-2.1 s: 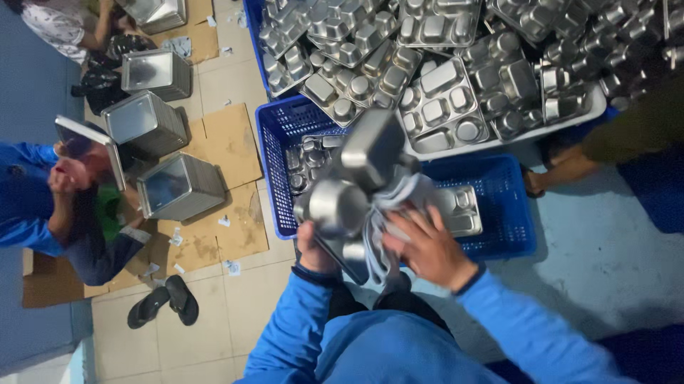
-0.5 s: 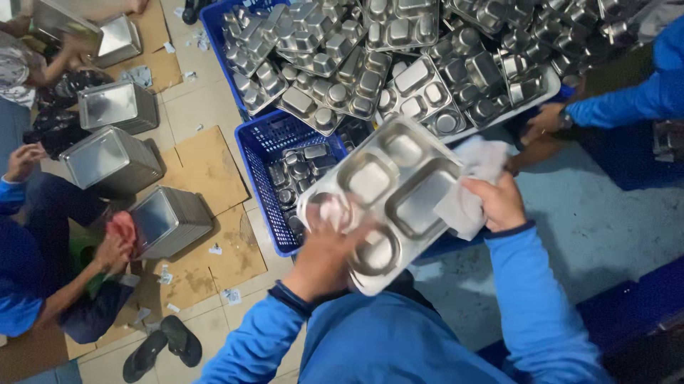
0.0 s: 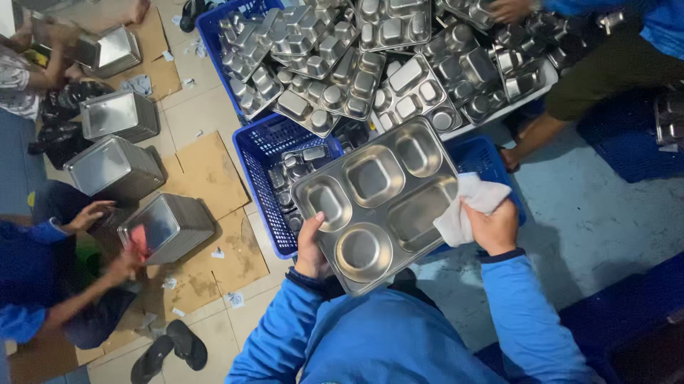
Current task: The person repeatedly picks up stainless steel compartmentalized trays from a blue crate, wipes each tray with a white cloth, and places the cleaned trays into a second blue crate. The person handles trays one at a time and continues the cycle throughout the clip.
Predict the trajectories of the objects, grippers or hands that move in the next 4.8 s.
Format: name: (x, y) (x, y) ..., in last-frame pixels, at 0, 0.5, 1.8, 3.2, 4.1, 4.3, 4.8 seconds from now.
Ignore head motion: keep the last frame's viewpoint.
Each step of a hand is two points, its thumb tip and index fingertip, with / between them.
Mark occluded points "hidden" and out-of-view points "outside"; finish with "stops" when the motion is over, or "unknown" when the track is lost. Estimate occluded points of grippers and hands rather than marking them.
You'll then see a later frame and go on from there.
white cloth: (468, 206) (428, 202) (464, 236) (486, 240) (329, 210) (328, 203) (329, 210)
steel compartment tray: (379, 203) (380, 217) (422, 195) (428, 196) stops
left hand: (319, 220)/(332, 207) (324, 232)/(335, 204) (369, 190)/(378, 176) (411, 241)/(392, 232) (335, 215)/(332, 211) (333, 219)/(334, 207) (296, 198)/(290, 205)
right hand: (461, 199)/(469, 189) (432, 208)/(427, 186) (481, 223)/(471, 211) (506, 238)/(491, 223) (358, 201)/(351, 206) (346, 202)/(342, 205) (335, 204)/(334, 208)

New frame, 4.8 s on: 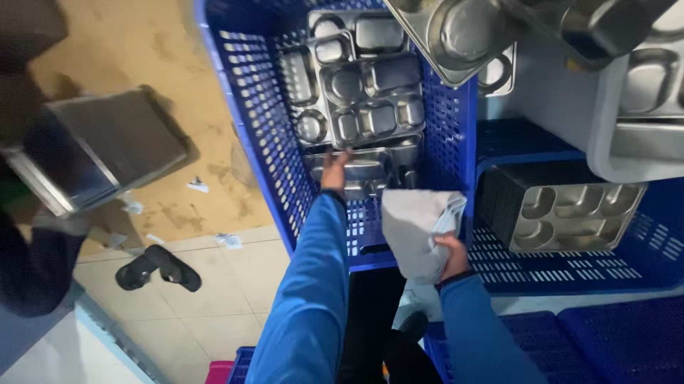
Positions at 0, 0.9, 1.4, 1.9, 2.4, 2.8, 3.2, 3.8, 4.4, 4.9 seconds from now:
white cloth: (420, 227) (415, 262) outside outside outside outside outside outside outside outside
steel compartment tray: (374, 99) (406, 238) outside outside outside outside outside outside outside outside
left hand: (351, 147)/(334, 141) (443, 323)/(395, 255) outside outside outside unknown
right hand: (438, 226)/(431, 226) (433, 270)/(422, 263) outside outside outside outside outside outside outside outside

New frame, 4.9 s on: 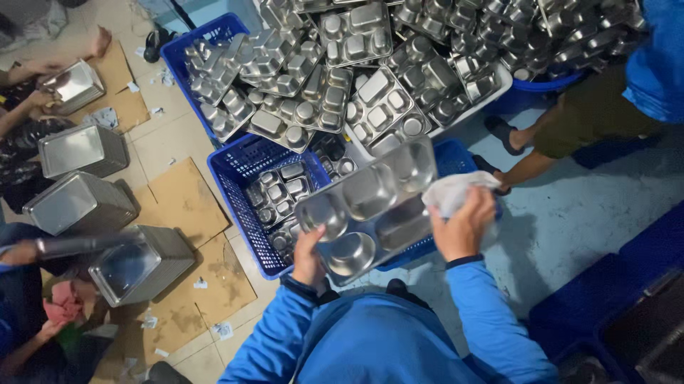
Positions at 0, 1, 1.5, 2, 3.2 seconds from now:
white cloth: (457, 194) (419, 218) (353, 256) (473, 209) (503, 271)
steel compartment tray: (372, 208) (372, 215) (390, 216) (377, 198) (449, 195)
left hand: (319, 229)/(322, 217) (324, 235)/(333, 222) (322, 225)/(344, 212) (315, 205)/(337, 197) (427, 259)/(408, 254)
right hand: (434, 208)/(457, 189) (395, 221)/(394, 204) (355, 263)/(347, 252) (474, 198)/(463, 191) (496, 247)/(500, 248)

